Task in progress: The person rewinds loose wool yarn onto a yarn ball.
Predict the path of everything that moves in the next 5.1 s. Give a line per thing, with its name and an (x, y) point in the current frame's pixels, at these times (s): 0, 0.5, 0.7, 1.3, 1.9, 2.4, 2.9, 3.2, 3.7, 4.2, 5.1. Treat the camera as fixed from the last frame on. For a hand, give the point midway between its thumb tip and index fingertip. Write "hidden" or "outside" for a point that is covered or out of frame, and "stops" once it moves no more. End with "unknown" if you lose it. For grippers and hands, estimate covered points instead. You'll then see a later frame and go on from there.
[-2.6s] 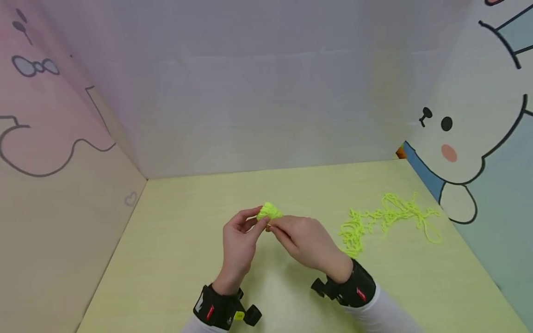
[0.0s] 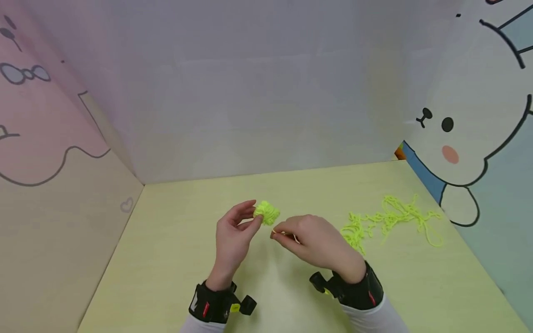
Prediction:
neon yellow yarn ball: (266, 213) (271, 210) (279, 216) (271, 210) (265, 207) (274, 218) (280, 226) (281, 228) (270, 212) (260, 204) (280, 220)
left hand: (258, 209) (265, 206) (270, 211) (261, 207) (257, 206) (268, 217) (273, 224) (272, 226) (259, 209) (251, 203) (274, 217)
right hand: (273, 239) (278, 221) (280, 208) (277, 214) (273, 239) (284, 215) (284, 208) (281, 213) (276, 226) (269, 248) (283, 210)

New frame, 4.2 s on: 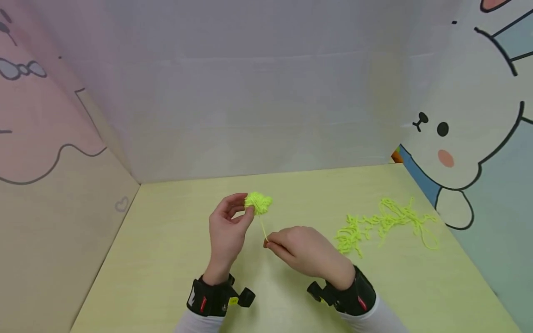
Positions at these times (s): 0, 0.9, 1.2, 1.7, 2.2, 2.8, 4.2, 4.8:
neon yellow yarn ball: (258, 203) (279, 219) (284, 226) (275, 218) (267, 208) (265, 208) (277, 221) (262, 206)
left hand: (249, 202) (272, 216) (275, 220) (264, 212) (257, 205) (257, 205) (266, 214) (251, 203)
right hand: (267, 248) (281, 209) (281, 206) (281, 212) (275, 236) (280, 243) (280, 212) (274, 242)

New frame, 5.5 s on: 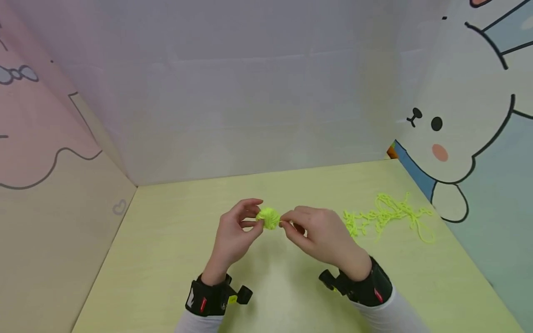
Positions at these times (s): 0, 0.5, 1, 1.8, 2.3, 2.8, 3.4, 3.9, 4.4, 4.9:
neon yellow yarn ball: (269, 218) (278, 232) (276, 229) (256, 202) (261, 208) (276, 231) (267, 214) (259, 206) (275, 227) (278, 230)
left hand: (262, 213) (270, 224) (268, 221) (248, 200) (254, 203) (271, 220) (260, 212) (253, 205) (271, 221) (270, 222)
right hand: (282, 226) (279, 212) (276, 210) (272, 230) (281, 235) (281, 210) (275, 226) (274, 238) (281, 218) (277, 215)

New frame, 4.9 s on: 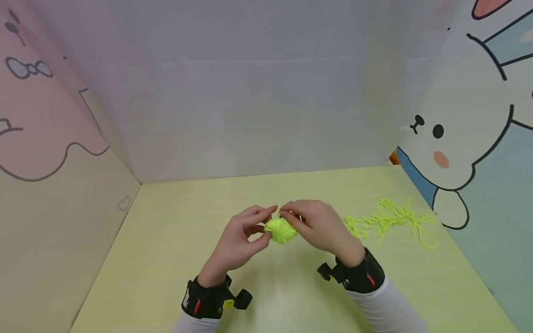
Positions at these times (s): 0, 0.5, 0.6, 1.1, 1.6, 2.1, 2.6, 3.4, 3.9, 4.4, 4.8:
neon yellow yarn ball: (281, 230) (264, 205) (262, 203) (273, 214) (285, 229) (273, 212) (266, 211) (270, 216) (279, 229) (274, 221) (264, 208)
left hand: (274, 223) (257, 203) (256, 201) (268, 211) (275, 221) (270, 213) (265, 211) (269, 216) (276, 229) (270, 223) (261, 210)
right hand: (280, 216) (275, 231) (273, 236) (279, 230) (280, 216) (275, 218) (277, 221) (281, 230) (286, 212) (281, 219) (277, 232)

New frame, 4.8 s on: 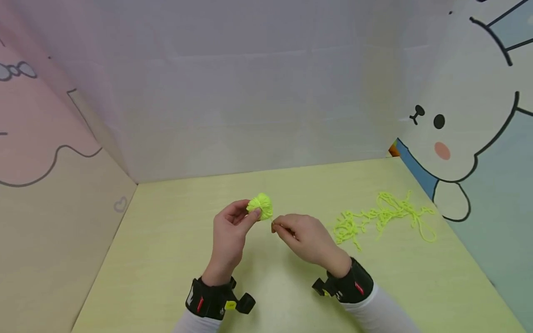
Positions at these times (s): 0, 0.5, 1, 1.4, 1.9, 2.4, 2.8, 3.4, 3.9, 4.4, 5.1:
neon yellow yarn ball: (261, 206) (262, 206) (275, 220) (278, 227) (266, 211) (261, 209) (272, 216) (279, 226) (278, 228) (269, 221) (269, 224)
left hand: (257, 208) (260, 208) (272, 221) (273, 228) (261, 214) (257, 212) (267, 223) (270, 235) (270, 229) (266, 217) (269, 219)
right hand: (274, 230) (273, 245) (282, 218) (279, 216) (272, 225) (274, 242) (282, 222) (281, 216) (276, 224) (269, 229) (271, 227)

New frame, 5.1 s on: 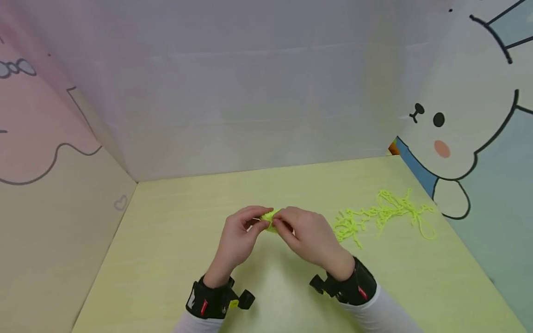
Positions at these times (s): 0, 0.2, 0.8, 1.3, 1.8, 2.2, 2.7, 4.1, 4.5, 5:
neon yellow yarn ball: (270, 221) (273, 223) (276, 224) (269, 217) (258, 201) (258, 202) (276, 224) (266, 209) (280, 225) (276, 230)
left hand: (270, 216) (272, 220) (271, 223) (265, 216) (251, 201) (253, 203) (271, 223) (261, 209) (273, 225) (268, 227)
right hand: (272, 224) (277, 219) (277, 210) (281, 204) (266, 232) (270, 240) (283, 213) (282, 237) (286, 215) (283, 211)

